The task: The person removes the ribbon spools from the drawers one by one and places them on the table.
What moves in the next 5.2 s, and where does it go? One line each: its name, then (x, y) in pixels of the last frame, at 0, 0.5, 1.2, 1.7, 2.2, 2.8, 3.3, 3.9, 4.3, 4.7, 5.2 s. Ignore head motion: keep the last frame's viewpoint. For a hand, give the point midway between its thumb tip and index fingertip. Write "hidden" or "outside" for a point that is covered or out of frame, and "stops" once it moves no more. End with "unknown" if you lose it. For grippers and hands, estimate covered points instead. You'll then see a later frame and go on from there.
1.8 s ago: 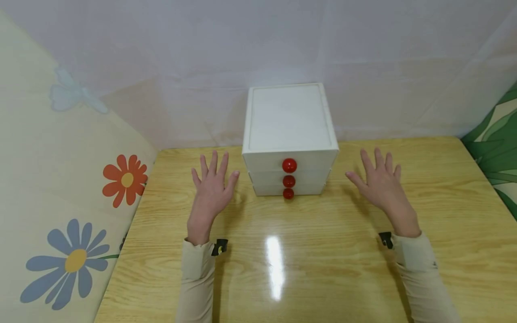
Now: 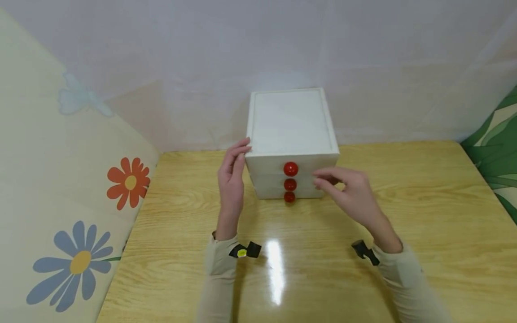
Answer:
white drawer with red knob: (291, 165) (291, 165) (291, 165) (291, 166) (291, 168) (291, 173) (292, 180) (292, 186) (293, 190) (292, 196) (293, 202)
red ribbon spool: hidden hidden hidden hidden hidden (307, 158) (308, 163) (308, 167) (309, 170) (310, 177) (310, 181)
right hand: (306, 181) (288, 176) (283, 172) (282, 171) (281, 174) (282, 180) (283, 188) (283, 192) (285, 198) (285, 205) (286, 211)

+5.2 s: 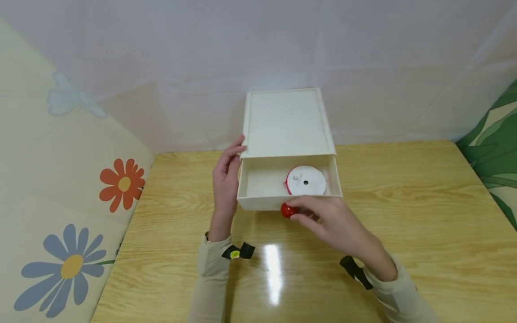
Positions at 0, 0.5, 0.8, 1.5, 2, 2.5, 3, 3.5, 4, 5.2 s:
white drawer with red knob: (289, 203) (290, 207) (290, 210) (290, 212) (292, 219) stops
red ribbon spool: (306, 182) (307, 186) (307, 187) (307, 189) (308, 195) (308, 197) (307, 197) (302, 197) (297, 194) (292, 188)
right hand: (281, 213) (282, 218) (282, 220) (283, 222) (284, 231) (282, 235) (303, 191) (292, 183) (294, 191) (286, 198)

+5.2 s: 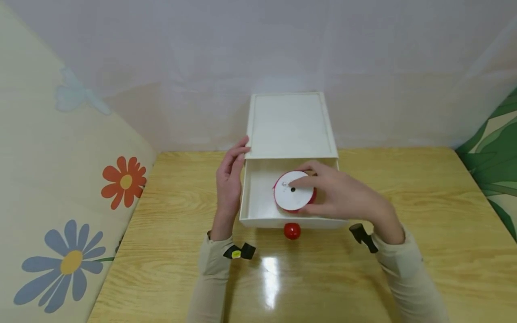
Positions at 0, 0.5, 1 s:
red ribbon spool: (293, 190) (303, 180) (327, 173)
right hand: (287, 200) (300, 190) (325, 184)

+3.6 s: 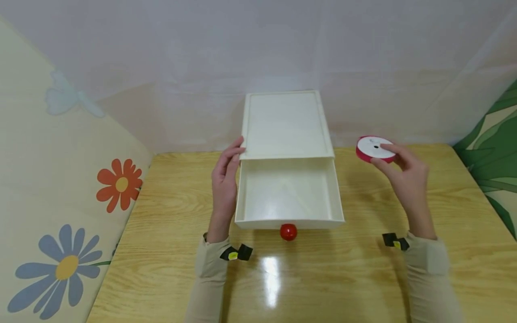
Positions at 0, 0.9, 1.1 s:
red ribbon spool: (376, 149) (369, 157) (367, 160)
right hand: (369, 152) (361, 159) (360, 161)

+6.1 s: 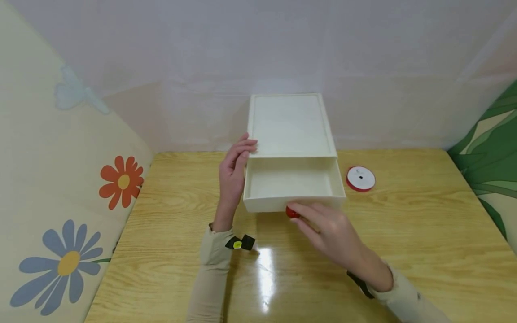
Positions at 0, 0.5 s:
white drawer with red knob: (293, 204) (291, 181)
right hand: (282, 214) (279, 189)

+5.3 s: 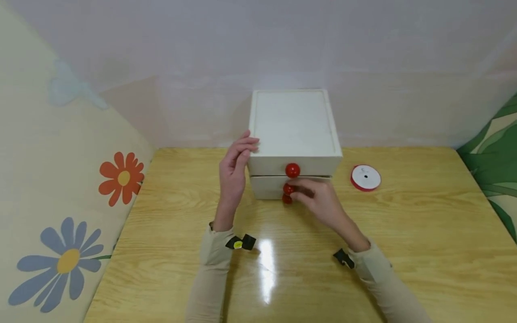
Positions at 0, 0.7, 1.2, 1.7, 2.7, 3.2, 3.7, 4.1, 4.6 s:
white drawer with red knob: (290, 185) (291, 203) (291, 210) (293, 219) (293, 227) stops
white ribbon spool: hidden (308, 185) (310, 191) (310, 198) (311, 204) (311, 205) (295, 185) (292, 183) (289, 187)
white ribbon spool: hidden (275, 187) (274, 195) (275, 203) (276, 210) (276, 210) (271, 209) stops
right hand: (280, 191) (282, 211) (282, 219) (283, 228) (291, 233) (298, 199) (291, 197) (286, 193) (283, 194)

